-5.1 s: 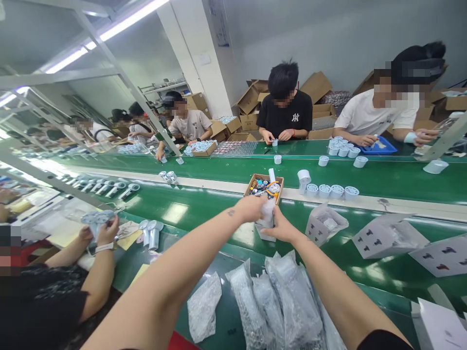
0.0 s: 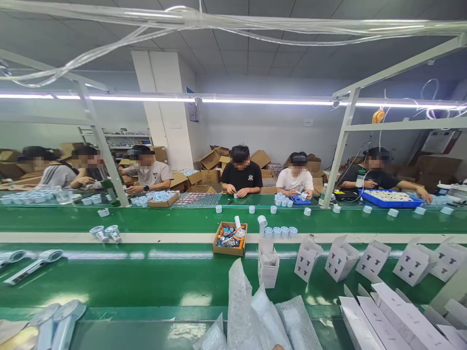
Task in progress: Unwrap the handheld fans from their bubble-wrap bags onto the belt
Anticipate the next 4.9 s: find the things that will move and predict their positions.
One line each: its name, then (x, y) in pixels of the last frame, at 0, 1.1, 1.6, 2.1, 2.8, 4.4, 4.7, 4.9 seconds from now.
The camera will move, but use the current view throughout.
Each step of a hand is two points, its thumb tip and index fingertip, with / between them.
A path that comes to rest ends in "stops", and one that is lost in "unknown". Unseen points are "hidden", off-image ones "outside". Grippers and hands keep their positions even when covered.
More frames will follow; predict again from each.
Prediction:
white product box: (268, 264) (268, 264) (268, 264) (268, 264) (268, 264) (282, 263) (290, 261) (294, 254)
white product box: (361, 326) (361, 326) (371, 322) outside outside (231, 266) (244, 259) (244, 259)
light blue handheld fan: hidden hidden hidden (299, 320) (370, 337) hidden hidden hidden
bubble-wrap bag: hidden hidden hidden (298, 317) (370, 337) hidden hidden hidden

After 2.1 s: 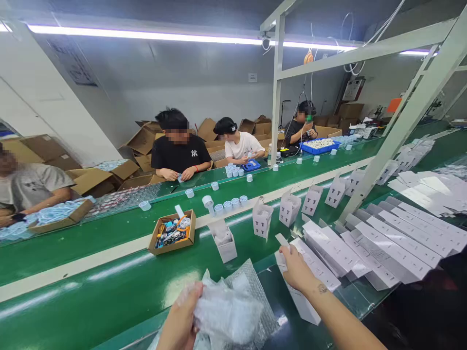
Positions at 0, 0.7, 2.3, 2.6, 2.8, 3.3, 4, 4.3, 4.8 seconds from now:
white product box: (224, 242) (224, 242) (236, 235) (245, 229) (251, 220) stops
white product box: (301, 287) (287, 295) (181, 263) (201, 245) stops
white product box: hidden hidden hidden hidden hidden (311, 271) (311, 271) (314, 259) (281, 256)
light blue handheld fan: (228, 313) (293, 288) hidden hidden hidden hidden hidden hidden hidden
bubble-wrap bag: (226, 311) (293, 288) hidden hidden hidden hidden hidden hidden hidden
left hand: (202, 282)/(202, 293) (284, 274)/(286, 269) (178, 267)/(184, 264) (109, 329)/(120, 318) outside outside outside outside (260, 327)/(270, 324)
right hand: (289, 273)/(280, 252) (289, 306)/(291, 282) (228, 239)/(228, 224) (234, 243)/(243, 214) (237, 252)/(242, 238) outside (264, 288)/(265, 279) (296, 263)/(292, 241) (289, 269)/(282, 244)

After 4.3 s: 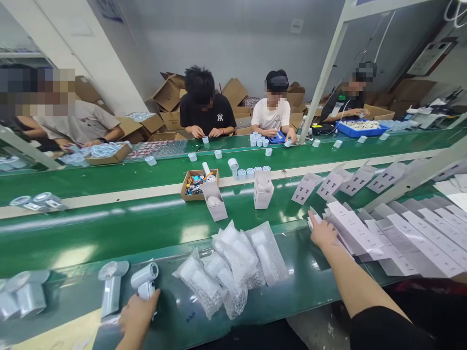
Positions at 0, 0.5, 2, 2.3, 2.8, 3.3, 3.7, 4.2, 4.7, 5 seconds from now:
white product box: (328, 233) (300, 223) (306, 232) (301, 231) (302, 232) (306, 232) (307, 231) (294, 234) (218, 186) (199, 197)
white product box: hidden (344, 229) (344, 229) (344, 229) (344, 229) (344, 229) (344, 229) (340, 225) (299, 227) (270, 233)
bubble-wrapped handheld fan: (266, 253) (260, 242) (312, 235) (300, 232) (302, 229) (304, 228) (295, 232) hidden hidden hidden
left hand: (152, 286)/(142, 296) (268, 270)/(276, 271) (302, 242)/(316, 229) (286, 243)/(298, 223) (286, 236)/(285, 232) (284, 230)/(288, 228) (298, 245)/(300, 225) (287, 267)/(291, 236) (216, 205)/(210, 197) (204, 206)/(204, 200)
right hand: (310, 233)/(310, 214) (306, 235)/(304, 213) (293, 248)/(292, 227) (291, 241)/(295, 221) (295, 235)/(303, 222) (297, 232)/(302, 222) (293, 246)/(288, 229) (325, 214)/(324, 198) (304, 228)/(305, 215) (276, 244)/(277, 231)

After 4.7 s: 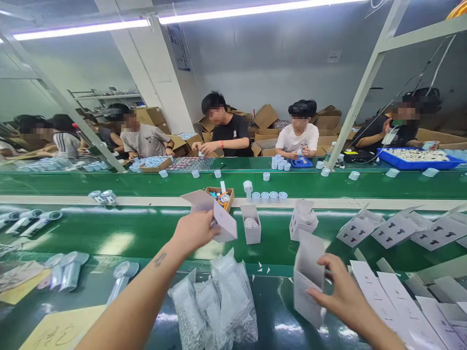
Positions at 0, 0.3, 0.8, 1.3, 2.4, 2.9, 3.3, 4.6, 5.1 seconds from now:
white product box: (215, 216) (207, 219) (243, 220) stops
white product box: (309, 280) (273, 275) (274, 278) (268, 284) (183, 236) (186, 222) stops
white product box: (369, 292) (369, 292) (369, 292) (369, 292) (343, 277) (278, 290) (284, 288) (269, 291) (241, 280)
bubble-wrapped handheld fan: (237, 287) (237, 287) (237, 306) (263, 265) hidden hidden hidden hidden hidden
bubble-wrapped handheld fan: hidden (244, 304) (244, 304) (244, 304) (244, 304) (244, 304) (244, 290) (266, 283) hidden
left hand: (218, 230)/(215, 221) (212, 226)/(214, 219) (234, 313)/(253, 308) (254, 260)/(255, 266) (181, 243)/(186, 237) (223, 281)/(230, 282) (259, 316)/(260, 318) (275, 322)/(272, 293) (228, 295)/(237, 293)
right hand: (315, 285)/(318, 266) (278, 294)/(282, 276) (279, 300)/(280, 271) (273, 299)/(274, 269) (339, 277)/(340, 261) (275, 307)/(284, 290) (285, 306)/(294, 284) (268, 315)/(271, 287) (291, 266)/(298, 251)

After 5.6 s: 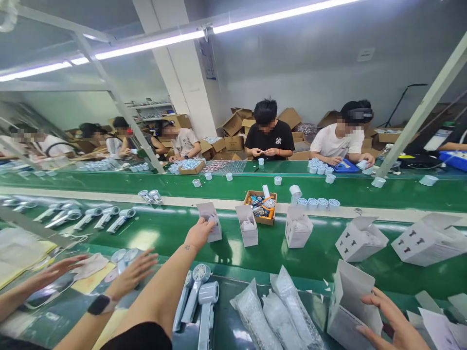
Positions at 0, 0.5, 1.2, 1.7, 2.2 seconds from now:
white product box: (354, 309) (357, 312) (379, 313) (416, 340) (383, 327)
bubble-wrapped handheld fan: (296, 306) (289, 297) (401, 310) (433, 324) (378, 310)
left hand: (209, 227)/(213, 228) (315, 343)/(320, 345) (352, 289)/(343, 286) (400, 338)/(395, 318) (331, 275)/(313, 269)
right hand: (361, 320)/(359, 302) (370, 337)/(373, 314) (363, 335)/(371, 307) (370, 341)/(371, 307) (361, 335)/(352, 296)

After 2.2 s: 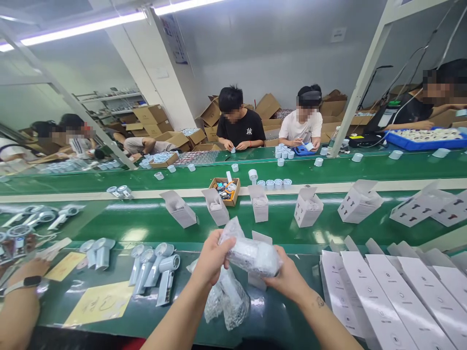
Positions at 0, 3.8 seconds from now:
white product box: (260, 264) (157, 211)
white product box: (337, 290) (244, 258)
bubble-wrapped handheld fan: (233, 296) (230, 249)
left hand: (232, 236)/(227, 235) (231, 244)/(230, 245)
right hand: (264, 276)/(266, 252) (251, 275)/(251, 249)

